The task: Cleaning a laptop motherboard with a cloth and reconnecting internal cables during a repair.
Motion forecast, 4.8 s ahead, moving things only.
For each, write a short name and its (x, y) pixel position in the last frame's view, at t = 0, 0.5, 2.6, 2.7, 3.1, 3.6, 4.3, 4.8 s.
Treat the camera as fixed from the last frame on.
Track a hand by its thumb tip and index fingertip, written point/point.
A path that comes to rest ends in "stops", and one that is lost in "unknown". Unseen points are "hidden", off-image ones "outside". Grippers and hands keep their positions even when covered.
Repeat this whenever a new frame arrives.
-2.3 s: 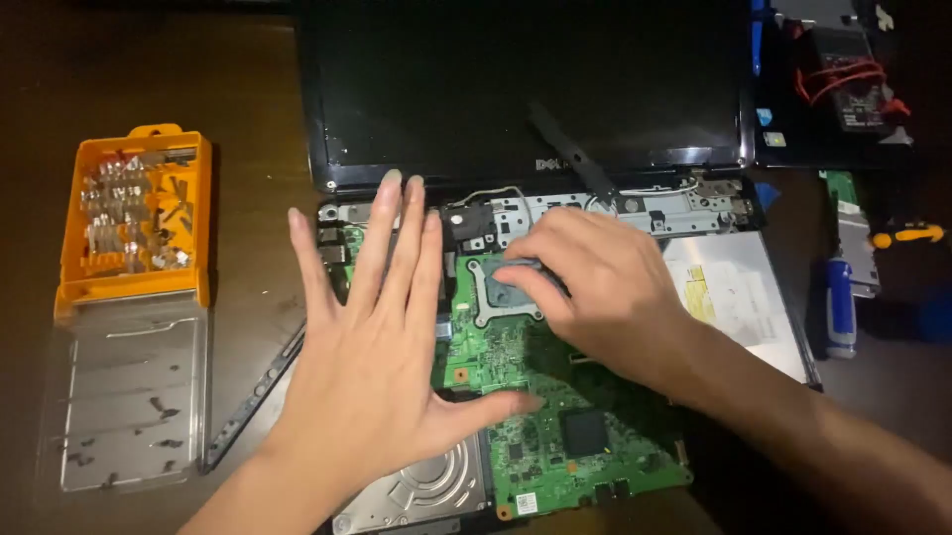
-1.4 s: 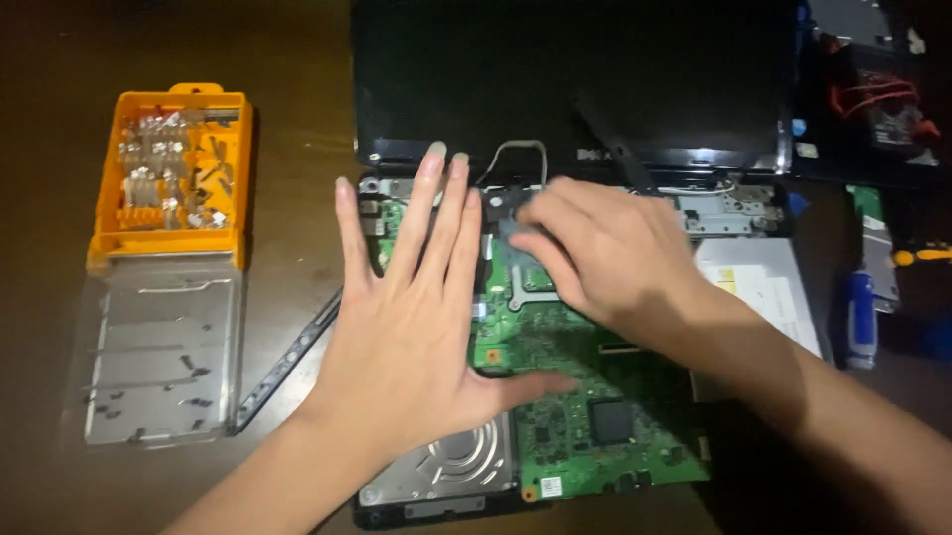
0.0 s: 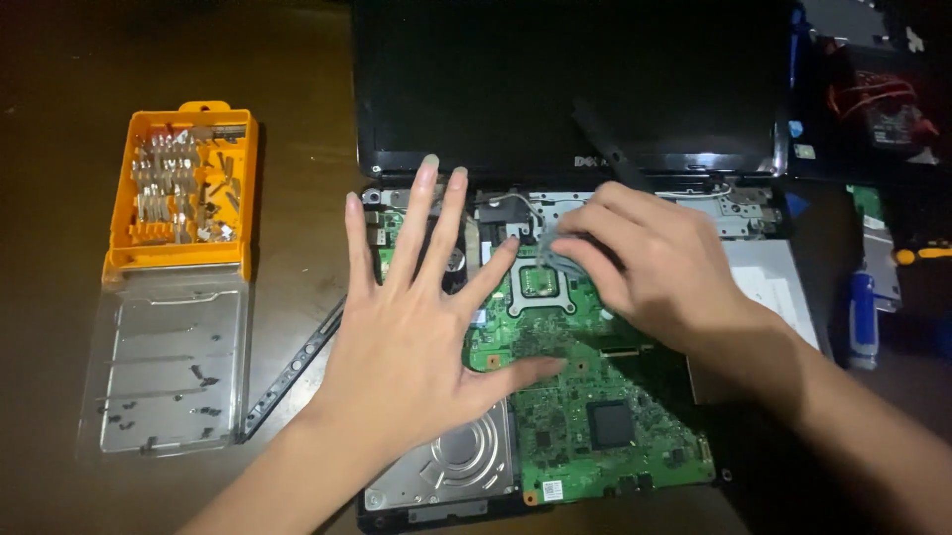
blue-gray cleaning cloth: (556, 253) (546, 288) hidden hidden (758, 322) (741, 335) (743, 349) (698, 372)
thin gray internal cable: (516, 196) (516, 196) (571, 240) (572, 236) (549, 261) (540, 258) (562, 268) (536, 262)
left hand: (569, 375)/(518, 235) (555, 369)/(533, 259) (540, 461)/(577, 289) (543, 464)/(578, 289) (558, 412)/(569, 282) (539, 340)/(543, 252) (604, 288)/(619, 283) (597, 283)/(605, 278)
right hand: (555, 243)/(561, 232) (560, 304)/(565, 295) unknown

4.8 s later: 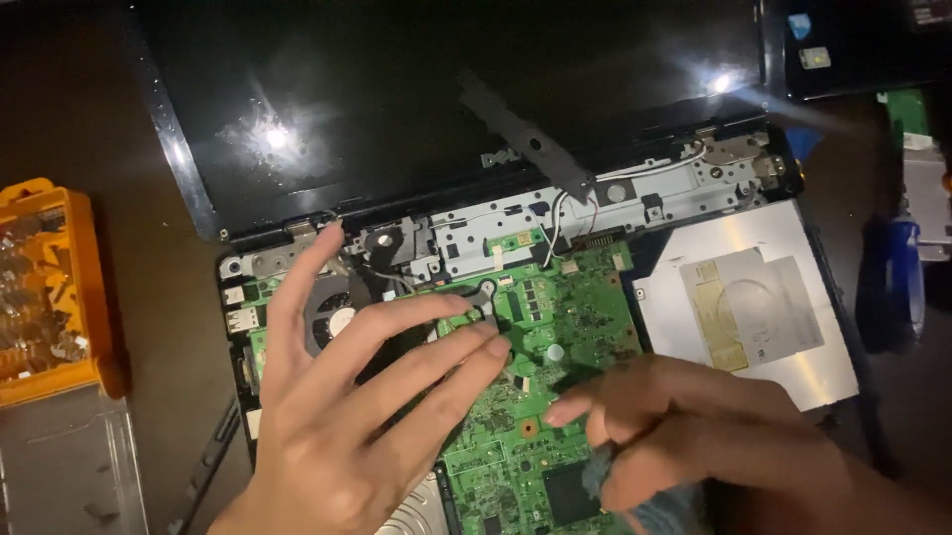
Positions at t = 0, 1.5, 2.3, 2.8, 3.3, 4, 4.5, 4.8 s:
blue-gray cleaning cloth: (640, 493) hidden (564, 493) hidden hidden (588, 391) (527, 406) (489, 420)
thin gray internal cable: (434, 324) (429, 327) (423, 328) (416, 322) (402, 311) (427, 340) (414, 327) (415, 326)
left hand: (503, 358)/(509, 354) (498, 350)/(490, 367) (492, 350)/(473, 371) (494, 346)/(461, 375) (467, 320)/(444, 352) (428, 331)/(426, 262) (428, 329)/(411, 238) (430, 333)/(406, 234)
right hand: (638, 532)/(596, 506) outside outside outside outside/(630, 492) (585, 474)/(562, 385) (551, 413)/(554, 423) (536, 407)/(520, 426)

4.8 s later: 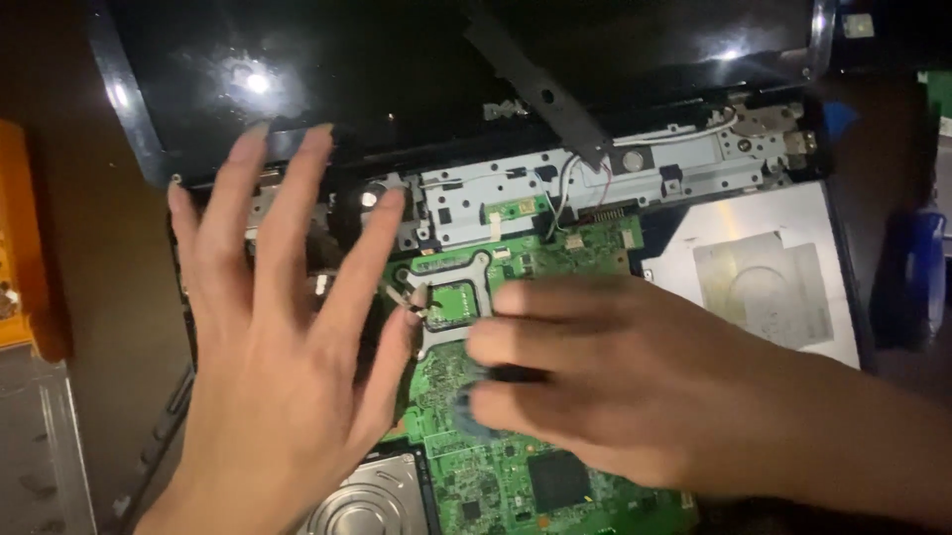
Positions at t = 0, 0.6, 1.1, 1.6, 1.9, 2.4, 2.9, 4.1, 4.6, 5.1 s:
blue-gray cleaning cloth: (476, 404) (612, 411) (557, 399) (565, 423) (461, 428) (499, 520) (518, 460) outside (488, 505) (472, 478)
left hand: (415, 305)/(393, 190) (497, 374)/(408, 188) (503, 358)/(421, 189) (479, 352)/(396, 189) (476, 344)/(390, 183) (474, 344)/(385, 197) (475, 347)/(391, 204) (475, 340)/(398, 211) (477, 347)/(389, 210) (468, 333)/(390, 211)
right hand: (528, 391)/(511, 414) (637, 432)/(623, 406) (531, 431)/(543, 417) (560, 490)/(540, 438) (471, 464)/(502, 452) outside (547, 433)/(560, 463) outside outside outside/(487, 496)

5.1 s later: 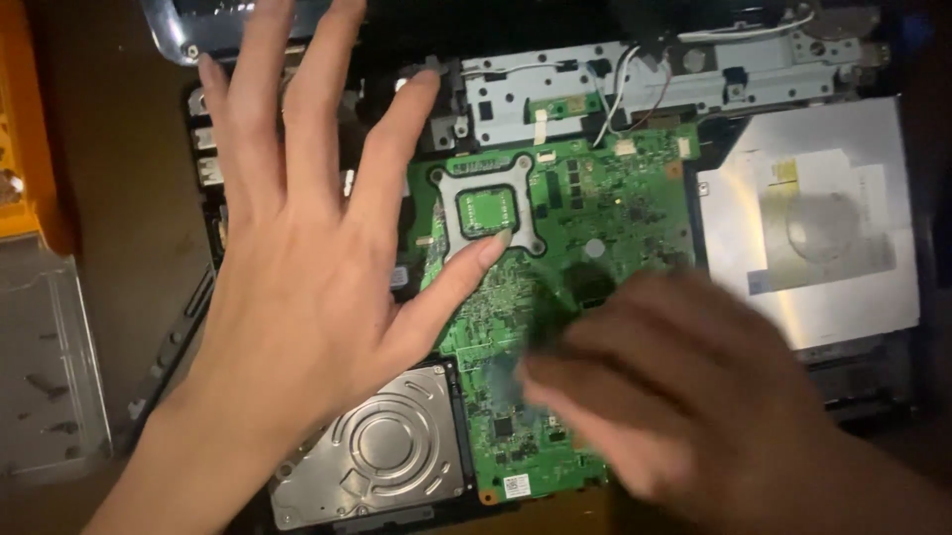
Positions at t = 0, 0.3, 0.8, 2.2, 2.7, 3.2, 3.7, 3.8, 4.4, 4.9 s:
blue-gray cleaning cloth: (509, 383) (487, 417) (475, 420) (584, 368) (666, 395) (634, 430) (654, 466) (659, 462) (628, 382) (659, 350)
left hand: (509, 231)/(431, 83) (505, 230)/(425, 85) (501, 229)/(405, 77) (509, 230)/(425, 82) (508, 228)/(430, 81) (500, 231)/(415, 88) (505, 239)/(425, 90) (507, 239)/(428, 87) (510, 237)/(441, 74) (499, 237)/(441, 79)
right hand: (519, 467)/(522, 405) (483, 526)/(478, 440) (487, 468)/(463, 442) (624, 393)/(603, 368) (662, 375)/(668, 385) (644, 398)/(654, 396) (638, 489)/(669, 435) (650, 511)/(653, 433) (689, 385)/(660, 373) (708, 364)/(691, 349)

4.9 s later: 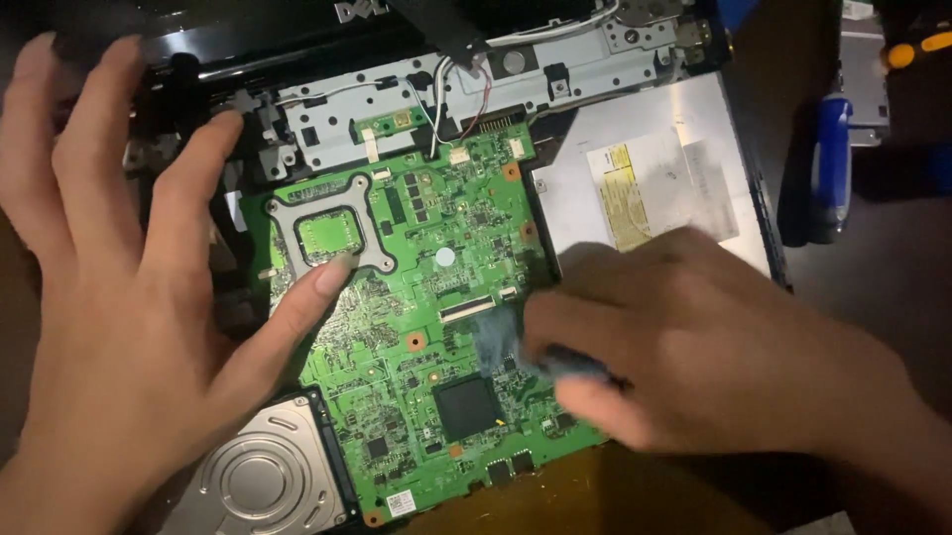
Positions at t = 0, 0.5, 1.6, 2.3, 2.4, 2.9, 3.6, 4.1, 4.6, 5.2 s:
blue-gray cleaning cloth: (521, 349) (494, 316) (503, 417) (375, 519) (424, 482) (411, 467) (367, 390) (324, 365) (286, 343) (277, 310)
left hand: (339, 262)/(239, 118) (344, 260)/(238, 115) (340, 262)/(225, 125) (334, 267)/(216, 135) (333, 265)/(214, 137) (336, 266)/(223, 131) (336, 266)/(221, 126) (293, 249)/(202, 123) outside outside
right hand: (568, 356)/(547, 344) (544, 368)/(494, 303) (493, 399)/(512, 378) outside/(389, 501) (456, 503)/(457, 479) (453, 473)/(478, 459) (454, 497)/(387, 444) (436, 505)/(337, 416) (430, 382)/(281, 380) (333, 349)/(221, 265)

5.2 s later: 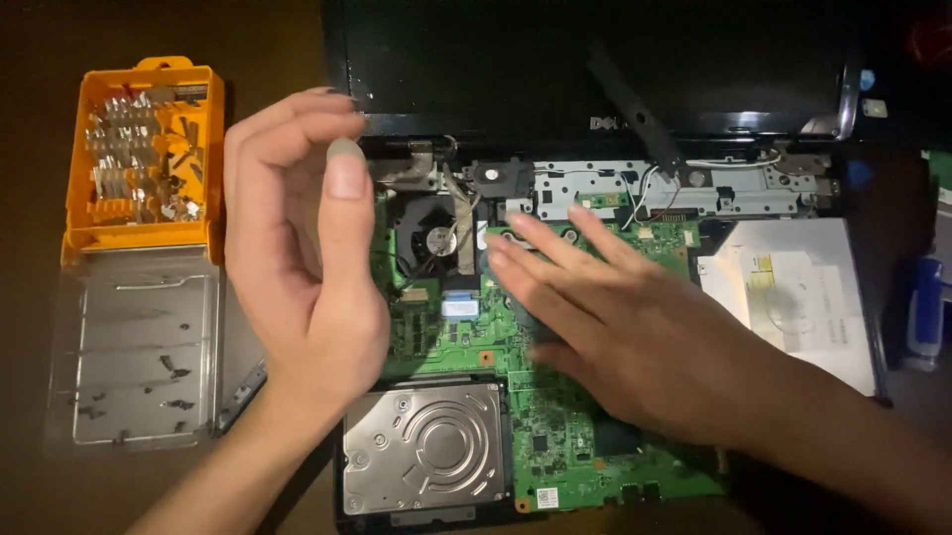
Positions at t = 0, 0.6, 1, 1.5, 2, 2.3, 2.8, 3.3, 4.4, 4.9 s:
blue-gray cleaning cloth: (506, 313) (499, 290) (524, 346) (494, 355) (418, 364) (409, 326) (349, 251) (518, 173) (606, 286) (694, 292)
left hand: (339, 167)/(355, 133) (174, 124)/(225, 78) outside/(20, 76) outside (16, 83)/(2, 94) (0, 88)/outside (15, 99)/(22, 82) (78, 101)/(78, 82) (406, 192)/(341, 101) (414, 196)/(354, 104)
right hand: (534, 354)/(493, 272) (565, 394)/(484, 336) (519, 384)/(500, 345) (488, 394)/(471, 347) (441, 405)/(419, 370) (428, 352)/(418, 339) (368, 274)/(364, 252) (526, 215)/(528, 182) (591, 294)/(589, 282) (670, 316)/(674, 307)

